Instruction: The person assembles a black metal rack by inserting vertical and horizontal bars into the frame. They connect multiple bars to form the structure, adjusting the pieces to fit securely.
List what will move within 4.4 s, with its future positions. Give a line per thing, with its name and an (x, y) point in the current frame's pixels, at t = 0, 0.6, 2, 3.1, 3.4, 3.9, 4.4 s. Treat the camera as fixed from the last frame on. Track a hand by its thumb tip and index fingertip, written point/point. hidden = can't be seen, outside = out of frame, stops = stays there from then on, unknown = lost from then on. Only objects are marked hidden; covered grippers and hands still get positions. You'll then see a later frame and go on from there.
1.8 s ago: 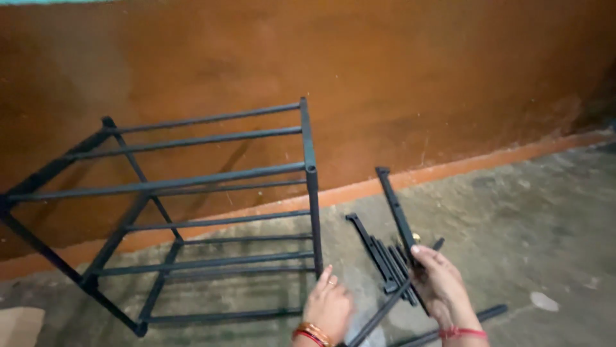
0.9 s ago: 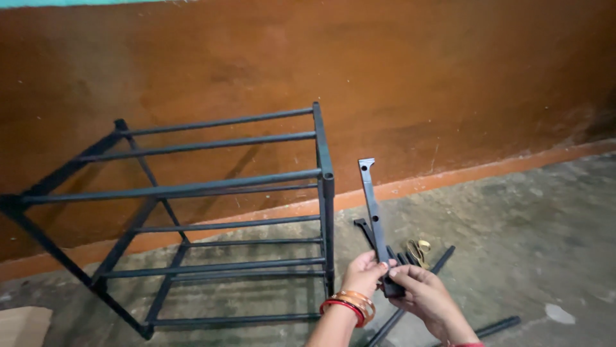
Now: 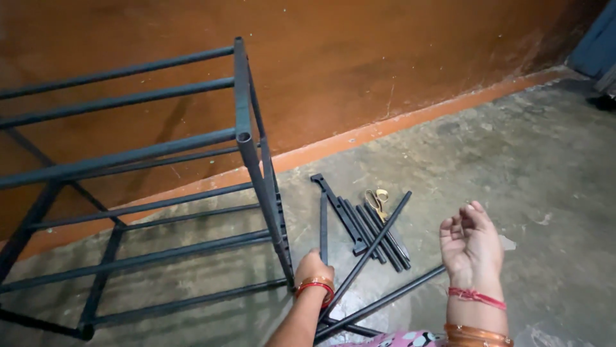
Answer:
black metal rack frame: (144, 193) (144, 193) (144, 193) (60, 236) (67, 231) (82, 231) (79, 227)
black plastic side bracket: (323, 236) (329, 248) stops
black plastic side bracket: (340, 213) (340, 213) (342, 216) (311, 250) stops
long black metal rod: (368, 254) (385, 246) (397, 284) stops
short black metal tube: hidden hidden (355, 217) (370, 208) (381, 139) (334, 202) (330, 201)
left hand: (329, 267)/(322, 255) (376, 258)/(383, 241) (368, 239)/(362, 251) (265, 148)/(226, 155) (276, 142)/(236, 151) (286, 135)/(245, 144) (282, 130)/(240, 140)
right hand: (468, 211)/(474, 205) (439, 211)/(442, 206) (386, 216)/(384, 212) (357, 220)/(358, 217) (360, 162)/(362, 151) (328, 212)/(324, 207) (321, 218)/(320, 203)

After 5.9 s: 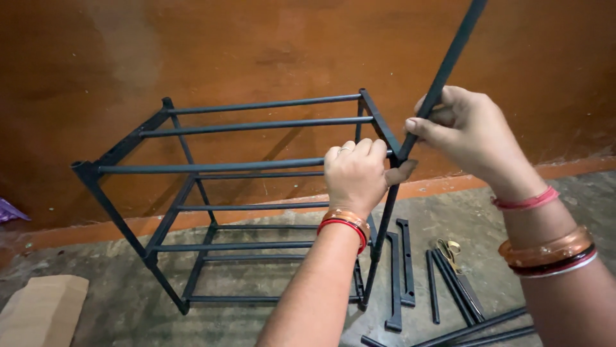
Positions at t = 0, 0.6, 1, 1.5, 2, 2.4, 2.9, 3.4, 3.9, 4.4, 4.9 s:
black metal rack frame: (250, 200) (249, 199) (255, 202) (256, 199) (252, 199) (251, 200) (253, 199) (252, 200) (247, 203) (260, 207) (294, 215)
short black metal tube: (443, 75) (422, 76) (422, 70) (414, 79) (422, 78) (416, 84) (419, 70) (410, 86) (178, 104) stops
left hand: (416, 166)/(381, 162) (414, 165)/(379, 160) (417, 170)/(381, 163) (407, 172)/(379, 161) (412, 171)/(377, 164) (408, 174)/(378, 165) (402, 165)/(379, 159) (390, 169)/(379, 164) (350, 206)/(335, 197) (283, 248)/(279, 227) (209, 217)/(198, 163)
right hand: (410, 124)/(416, 119) (397, 130)/(413, 133) (416, 69)/(410, 115) (384, 82)/(389, 110) (431, 48)/(423, 97) (423, 56)/(411, 104) (426, 63)/(413, 111) (415, 75)/(398, 109) (373, 118)/(377, 114) (373, 128)/(371, 133) (394, 160)/(390, 168)

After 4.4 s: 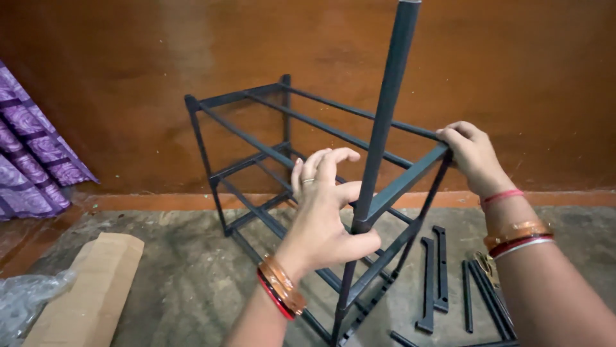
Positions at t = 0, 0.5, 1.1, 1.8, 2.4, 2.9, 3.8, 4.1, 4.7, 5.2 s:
black metal rack frame: (313, 198) (348, 208) (356, 204) (360, 201) (348, 196) stops
short black metal tube: (386, 108) (386, 108) (386, 108) (281, 89) (257, 96) stops
short black metal tube: (468, 296) (468, 296) (468, 296) (468, 296) (468, 296) (468, 296) (468, 296) (473, 284) (517, 207) (574, 99)
left hand: (373, 237)/(369, 217) (297, 200)/(288, 149) (311, 182)/(290, 146) (323, 178)/(309, 153) (328, 157)/(328, 117) (467, 139)/(485, 113) (490, 283)/(485, 286) (491, 280)/(481, 294) (566, 228)/(523, 208) (490, 205)/(476, 148)
right hand: (444, 132)/(439, 136) (474, 165)/(467, 172) (409, 133)/(408, 129) (284, 161)/(287, 142) (322, 135)/(314, 127) (478, 130)/(477, 127) (474, 288)/(478, 290) (476, 291)/(481, 298) (517, 228)/(508, 219) (518, 150)/(516, 133)

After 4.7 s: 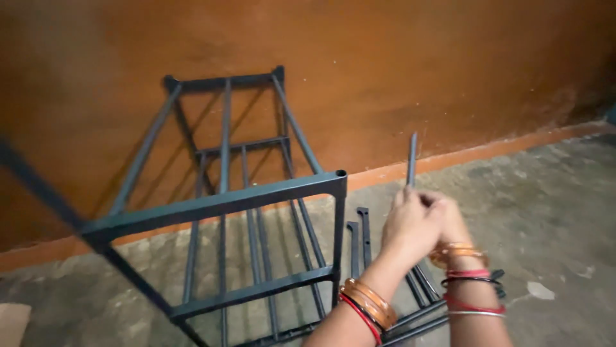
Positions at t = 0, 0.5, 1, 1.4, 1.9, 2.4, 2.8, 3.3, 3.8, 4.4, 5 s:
black metal rack frame: (236, 212) (236, 212) (231, 217) (228, 217) (230, 219) (231, 224) (232, 222) (234, 217) (235, 222) (234, 220) (230, 226)
short black metal tube: (410, 183) (384, 78) (343, 84) (332, 88) (323, 92) (305, 108) (309, 102) (305, 82) (301, 102) (264, 97) (245, 140)
left hand: (442, 202)/(409, 186) (333, 211)/(312, 147) (323, 210)/(315, 192) (327, 212)/(316, 191) (323, 218)/(314, 193) (321, 220)/(312, 202) (327, 213)/(319, 191) (326, 206)/(314, 199) (324, 212)/(320, 197) (321, 218)/(321, 198) (316, 252)/(300, 221)
right hand: (414, 203)/(406, 196) (356, 142)/(354, 122) (339, 147)/(336, 127) (331, 163)/(330, 145) (403, 55)/(340, 101) (347, 70)/(344, 128) (353, 60)/(333, 122) (359, 81)/(342, 133) (353, 75)/(329, 128) (354, 59)/(350, 122) (349, 81)/(341, 139)

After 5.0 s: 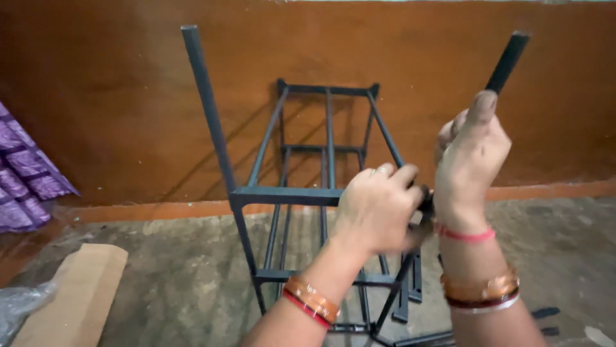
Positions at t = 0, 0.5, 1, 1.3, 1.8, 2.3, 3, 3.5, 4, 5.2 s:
black metal rack frame: (327, 207) (298, 204) (333, 200) (337, 201) (329, 193) (324, 184) (311, 193) (322, 189) (336, 185) (302, 199)
short black metal tube: (478, 114) (321, 129) (139, 109) stops
short black metal tube: hidden hidden hidden hidden hidden (486, 275) (486, 275) (486, 275) (476, 273) (530, 98)
left hand: (427, 223)/(415, 198) (265, 178)/(202, 174) (238, 148)/(239, 137) (211, 160)/(173, 139) (336, 150)/(321, 162) (318, 149)/(311, 158) (399, 164)/(365, 171) (404, 164)/(367, 169) (403, 165)/(370, 175) (453, 176)/(435, 157)
right hand: (493, 96)/(466, 138) (364, 142)/(323, 152) (378, 165)/(382, 147) (384, 152)/(383, 150) (362, 172)/(363, 151) (366, 190)/(358, 153) (447, 143)/(433, 143) (485, 249)/(484, 252) (467, 297)/(471, 294) (471, 135)/(471, 123)

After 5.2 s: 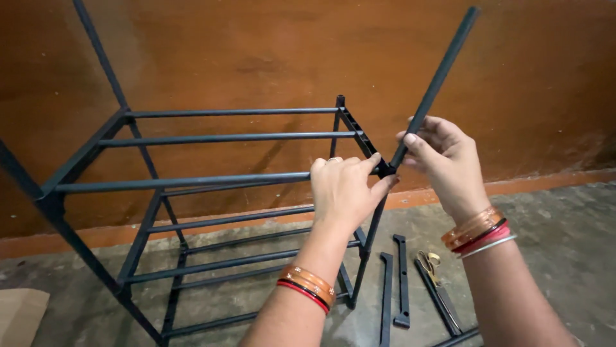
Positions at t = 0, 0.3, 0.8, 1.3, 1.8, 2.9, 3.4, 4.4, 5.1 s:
short black metal tube: (433, 89) (431, 91) (412, 92) (397, 94) (393, 83) (410, 82) (399, 86) (417, 103) (428, 105)
left hand: (397, 181)/(378, 161) (396, 180)/(377, 162) (396, 179)/(376, 161) (392, 185)/(376, 167) (371, 178)/(372, 162) (371, 182)/(377, 162) (394, 183)/(374, 164) (375, 183)/(374, 175) (387, 180)/(378, 165)
right hand: (412, 135)/(413, 122) (405, 141)/(405, 129) (390, 146)/(397, 140) (428, 81)/(400, 111) (416, 84)/(397, 122) (413, 78)/(396, 118) (434, 67)/(400, 122) (423, 80)/(401, 122) (424, 87)/(402, 131)

